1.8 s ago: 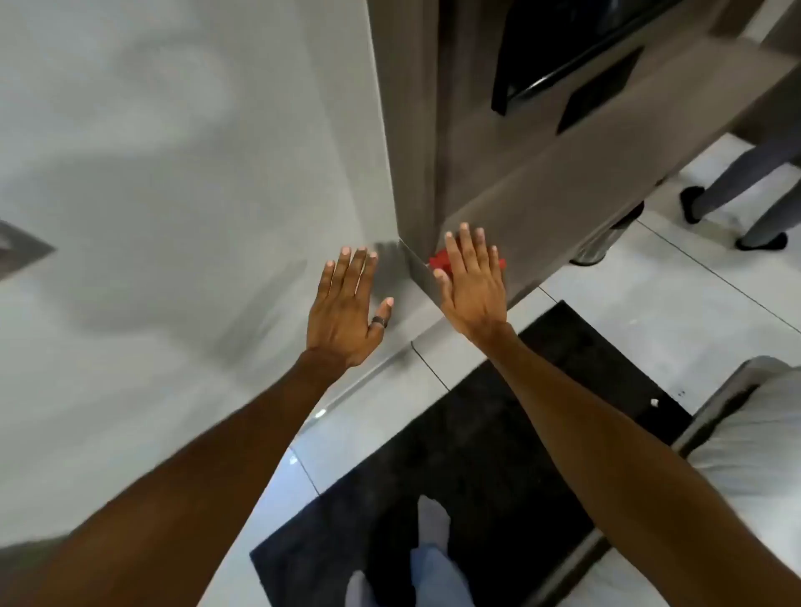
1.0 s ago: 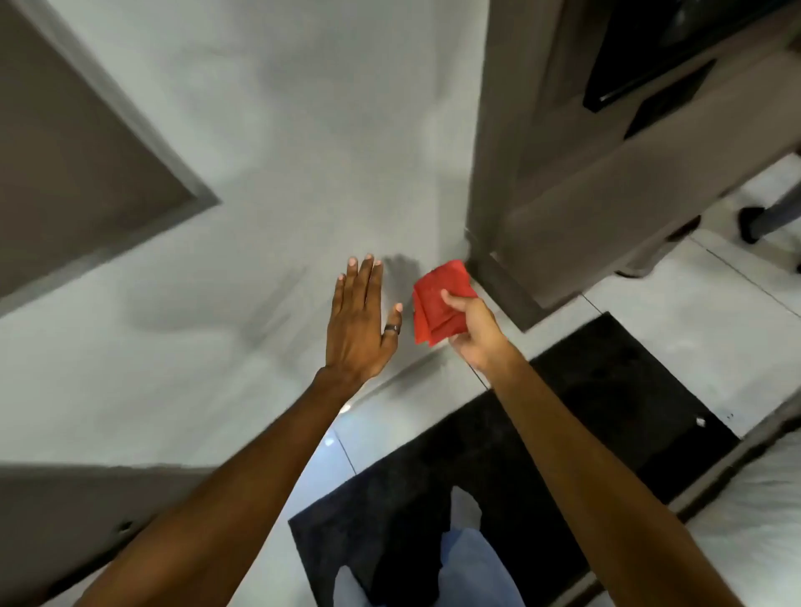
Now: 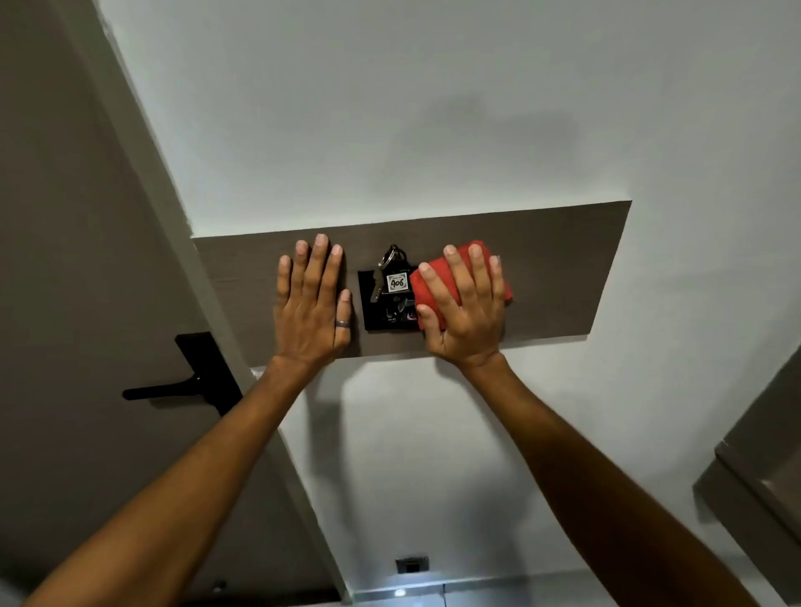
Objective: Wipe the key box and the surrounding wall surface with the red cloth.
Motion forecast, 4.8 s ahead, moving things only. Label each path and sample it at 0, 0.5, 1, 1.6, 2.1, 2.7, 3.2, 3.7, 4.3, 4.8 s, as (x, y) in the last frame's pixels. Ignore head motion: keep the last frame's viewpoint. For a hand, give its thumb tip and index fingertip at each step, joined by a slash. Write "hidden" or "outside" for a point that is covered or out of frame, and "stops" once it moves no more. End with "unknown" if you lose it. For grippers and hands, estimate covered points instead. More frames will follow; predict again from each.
folded red cloth: (459, 284) (467, 280) (458, 280) (470, 279) (483, 288) (465, 274) (463, 277) (461, 286) (461, 289) (464, 276)
right hand: (424, 292)/(430, 255) (437, 279)/(447, 247) (432, 277)/(443, 244) (434, 293)/(439, 259) (449, 295)/(453, 267) (435, 286)/(432, 256) (427, 275)/(434, 247) (421, 288)/(431, 255) (426, 299)/(432, 269) (427, 285)/(417, 269)

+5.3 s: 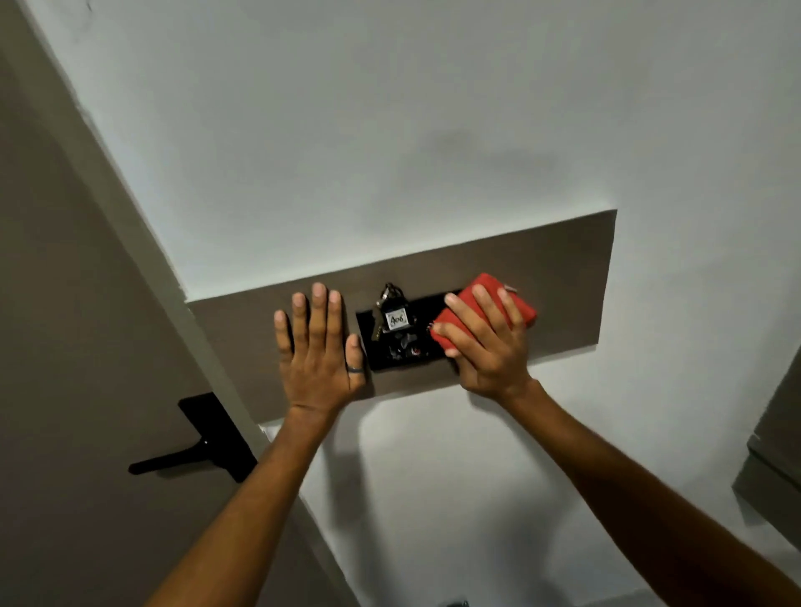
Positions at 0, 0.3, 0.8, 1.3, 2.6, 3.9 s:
folded red cloth: (483, 320) (462, 307) (492, 340) (418, 337) (456, 317) (424, 351)
right hand: (453, 335)/(439, 315) (424, 319)/(422, 282) (454, 343)/(458, 318) (377, 350)/(381, 314) (426, 328)/(424, 298) (390, 356)/(393, 331)

